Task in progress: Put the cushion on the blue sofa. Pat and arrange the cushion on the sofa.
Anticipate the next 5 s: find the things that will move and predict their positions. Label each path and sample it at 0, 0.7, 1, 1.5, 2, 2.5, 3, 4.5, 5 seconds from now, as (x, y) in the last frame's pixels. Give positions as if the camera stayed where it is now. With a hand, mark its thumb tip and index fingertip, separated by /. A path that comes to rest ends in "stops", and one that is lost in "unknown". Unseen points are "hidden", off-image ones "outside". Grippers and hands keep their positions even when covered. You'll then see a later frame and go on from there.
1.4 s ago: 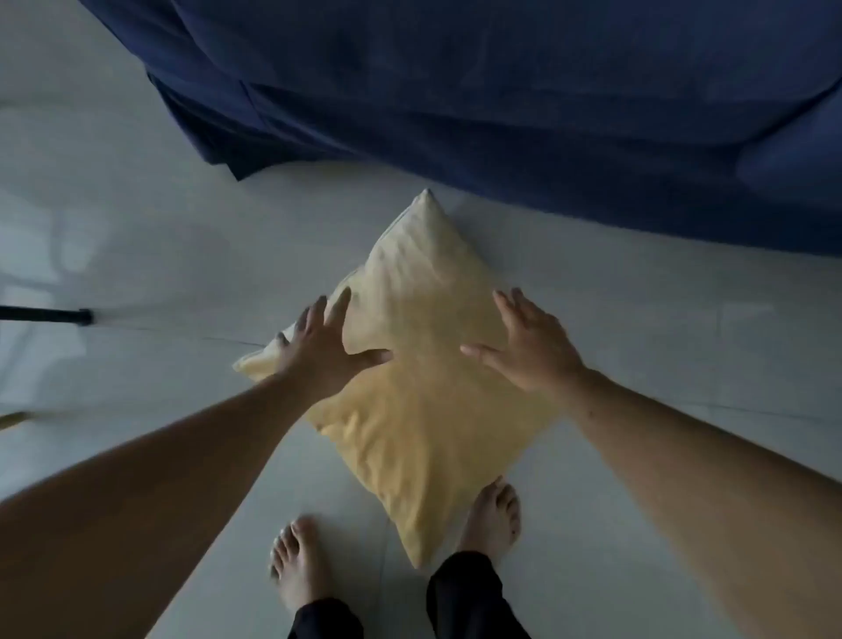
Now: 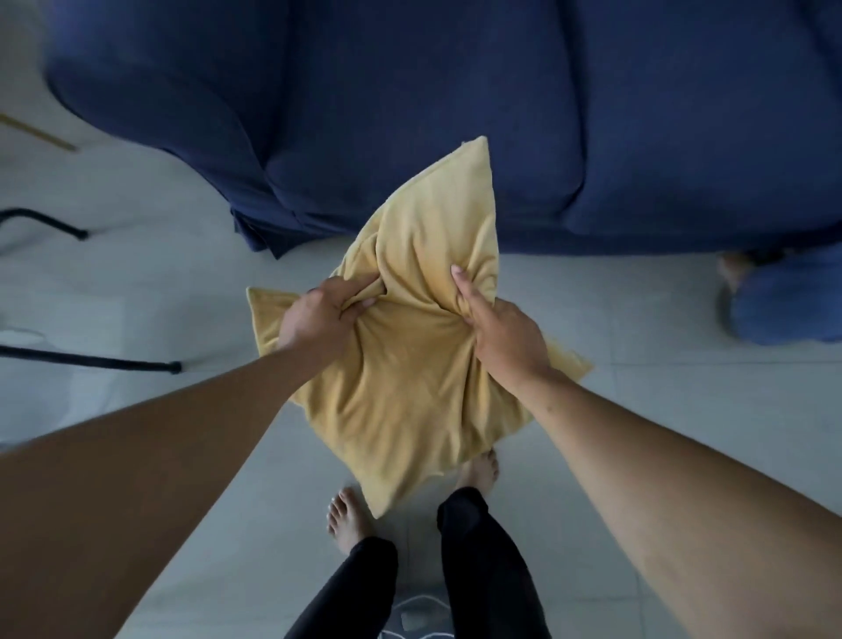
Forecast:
yellow cushion: (410, 345) hidden hidden outside outside outside outside outside outside

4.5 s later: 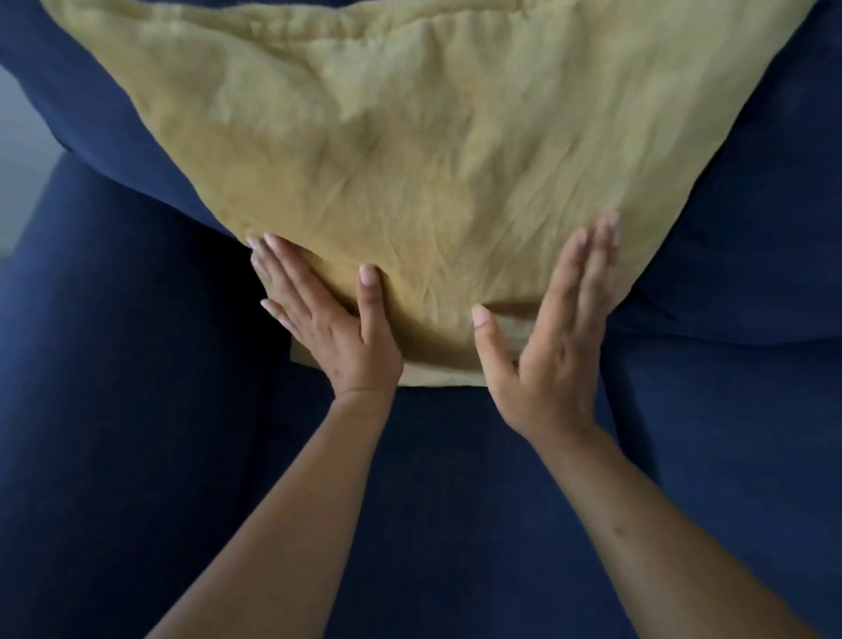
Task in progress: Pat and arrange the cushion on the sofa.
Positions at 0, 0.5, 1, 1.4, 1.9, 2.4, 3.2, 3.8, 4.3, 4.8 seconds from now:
yellow cushion: (441, 178) (437, 170) (437, 166) (432, 167) (434, 179) (439, 178) (448, 194) (444, 183) (450, 185) (443, 187)
left hand: (363, 260)/(271, 241) (342, 145)/(285, 90) (341, 79)/outside (358, 90)/(316, 13) (365, 102)/(326, 22) (226, 17)/(234, 13) (273, 49)/(259, 26) (381, 109)/(352, 33) (377, 88)/outside (428, 193)/(339, 71)
right hand: (485, 298)/(585, 236) (485, 196)/(526, 113) (527, 50)/outside (501, 68)/outside (490, 81)/outside (573, 10)/outside outside/(625, 26) (528, 60)/outside (540, 71)/outside (475, 177)/(512, 44)

